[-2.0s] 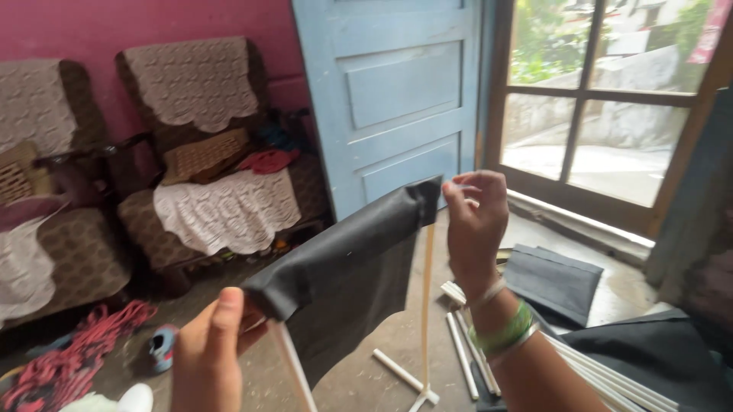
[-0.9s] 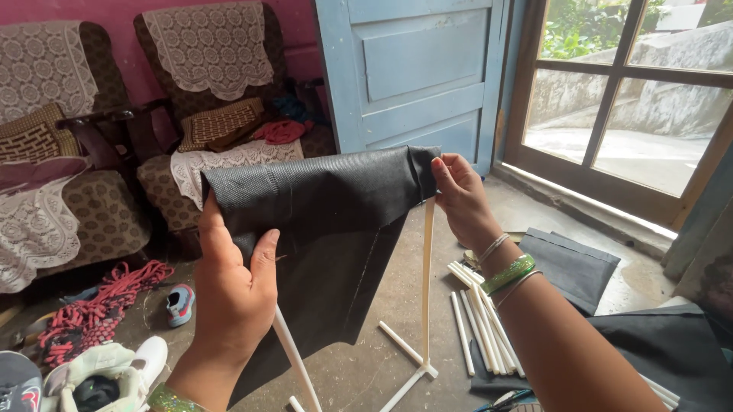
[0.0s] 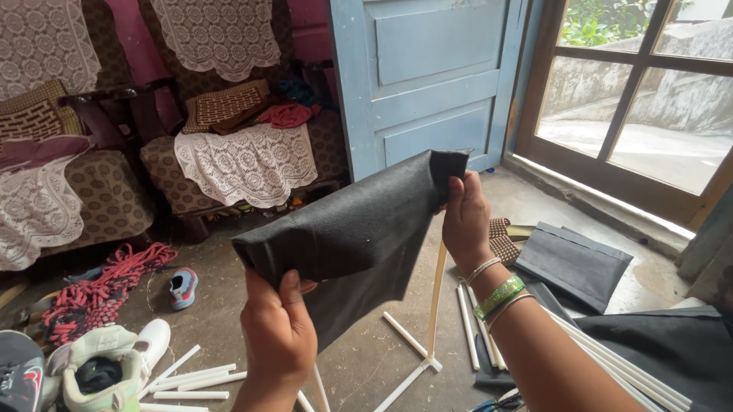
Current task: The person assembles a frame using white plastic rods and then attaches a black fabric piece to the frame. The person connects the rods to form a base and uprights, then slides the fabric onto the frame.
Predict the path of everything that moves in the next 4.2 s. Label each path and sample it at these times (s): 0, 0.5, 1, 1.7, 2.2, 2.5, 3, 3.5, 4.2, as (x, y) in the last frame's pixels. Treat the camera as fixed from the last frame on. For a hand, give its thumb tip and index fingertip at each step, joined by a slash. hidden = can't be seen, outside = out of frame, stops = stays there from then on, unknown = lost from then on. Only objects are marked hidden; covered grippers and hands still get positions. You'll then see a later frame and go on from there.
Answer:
black fabric panel: (349, 246) (351, 243) (315, 172) (332, 216) (305, 199) (226, 241) (316, 328) (306, 318) (252, 324)
white plastic rod frame: (436, 292) (451, 283) (472, 290) (453, 288) (453, 274) (464, 165) (487, 323) (430, 378) (374, 370)
left hand: (290, 271)/(280, 254) (200, 262)/(268, 243) (268, 209)/(249, 172) (270, 227)/(249, 201) (189, 184)/(155, 165) (161, 271)/(125, 265) (310, 360)/(338, 365) (269, 368)/(263, 377) (192, 394)/(208, 389)
right hand: (454, 178)/(448, 180) (465, 175)/(445, 177) (478, 141)/(477, 110) (456, 184)/(450, 163) (462, 156)/(454, 142) (328, 274)/(302, 267) (365, 376)/(342, 362) (398, 350)/(393, 336) (495, 288)/(498, 312)

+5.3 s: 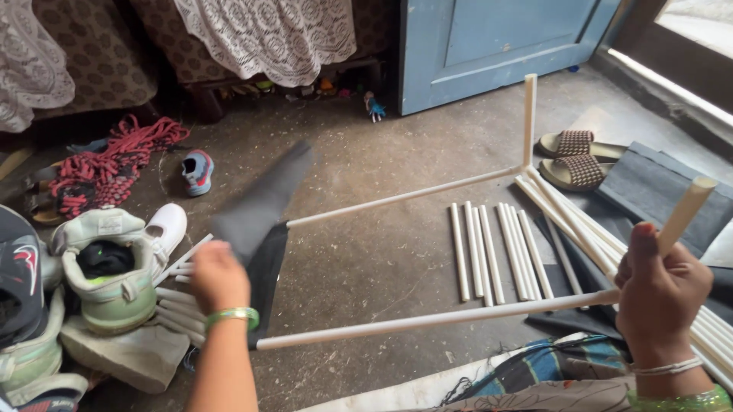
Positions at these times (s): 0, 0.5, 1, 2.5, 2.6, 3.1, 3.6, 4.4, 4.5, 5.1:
black fabric panel: (258, 235) (242, 269) (320, 198) (294, 179) (299, 180) (291, 181) (296, 186) (269, 202) (261, 209) (225, 264)
white plastic rod frame: (441, 319) (452, 314) (481, 284) (510, 262) (510, 261) (500, 252) (502, 250) (508, 264) (502, 265) (469, 284)
left hand: (219, 255)/(218, 254) (151, 312)/(146, 302) (265, 274)/(265, 262) (317, 224)/(316, 216) (342, 220)/(338, 220) (335, 224)/(334, 224) (353, 221)/(355, 210) (331, 172)/(313, 168) (325, 165)/(305, 160) (284, 202)/(272, 199)
right hand: (645, 226)/(630, 271) (688, 223)/(667, 273) (720, 231)/(687, 275) outside/(708, 278) outside/(712, 270) (674, 218)/(650, 258) (645, 216)/(624, 244) (703, 227)/(670, 269) (707, 231)/(672, 271) (640, 224)/(624, 260)

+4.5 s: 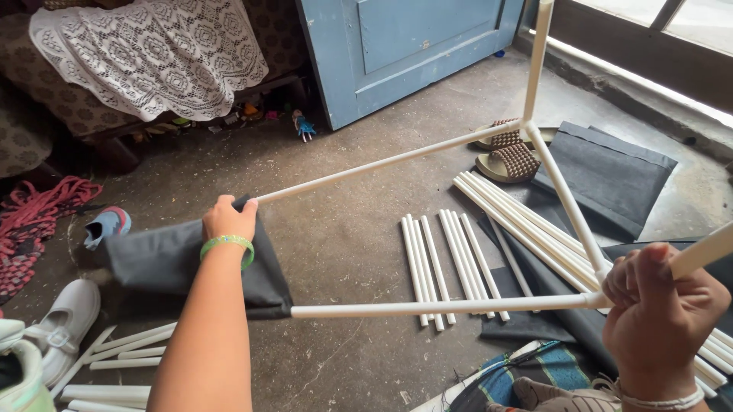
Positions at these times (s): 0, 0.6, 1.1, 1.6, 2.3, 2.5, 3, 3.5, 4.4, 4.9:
black fabric panel: (186, 265) (154, 335) (147, 359) (144, 376) (208, 328) (209, 321) (198, 280) (246, 284) (234, 250) (243, 211)
white plastic rod frame: (441, 307) (409, 334) (401, 344) (406, 348) (405, 333) (416, 328) (433, 288) (428, 329) (439, 317) (467, 293)
left hand: (254, 203)/(232, 200) (217, 250)/(204, 248) (223, 288)/(214, 285) (228, 297)/(213, 297) (212, 248)/(197, 254) (219, 240)/(208, 243) (185, 177)/(175, 181) (191, 225)/(187, 228) (186, 229)/(178, 225) (199, 199)/(197, 193)
right hand: (652, 247)/(624, 293) (582, 240)/(573, 280) (560, 237)/(556, 277) (550, 234)/(543, 271) (585, 245)/(582, 286) (607, 244)/(602, 287) (634, 224)/(600, 228) (624, 214)/(626, 218) (632, 231)/(631, 210) (667, 269)/(658, 272)

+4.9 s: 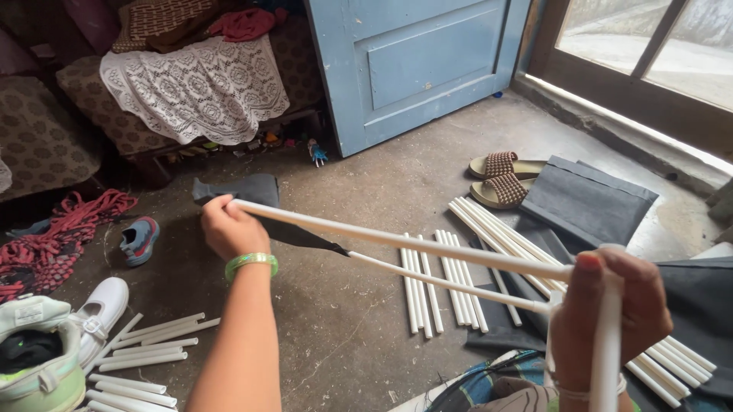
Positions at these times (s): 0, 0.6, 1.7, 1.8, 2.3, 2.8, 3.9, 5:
black fabric panel: (263, 217) (271, 184) (220, 110) (238, 131) (268, 169) (281, 175) (277, 130) (303, 148)
white plastic rod frame: (441, 282) (423, 300) (384, 294) (401, 298) (417, 297) (428, 290) (404, 290) (413, 293)
left hand: (229, 205)/(228, 201) (353, 189)/(350, 177) (272, 219)/(284, 222) (297, 233)/(308, 236) (292, 200)/(259, 186) (338, 158)/(326, 153) (269, 229)/(269, 229) (354, 249)/(339, 242)
right hand: (587, 260)/(586, 265) (586, 238)/(581, 243) (619, 219)/(591, 232) (619, 219)/(592, 232) (571, 217)/(558, 224) (517, 235)/(529, 234) (617, 227)/(603, 235) (592, 228)/(583, 235)

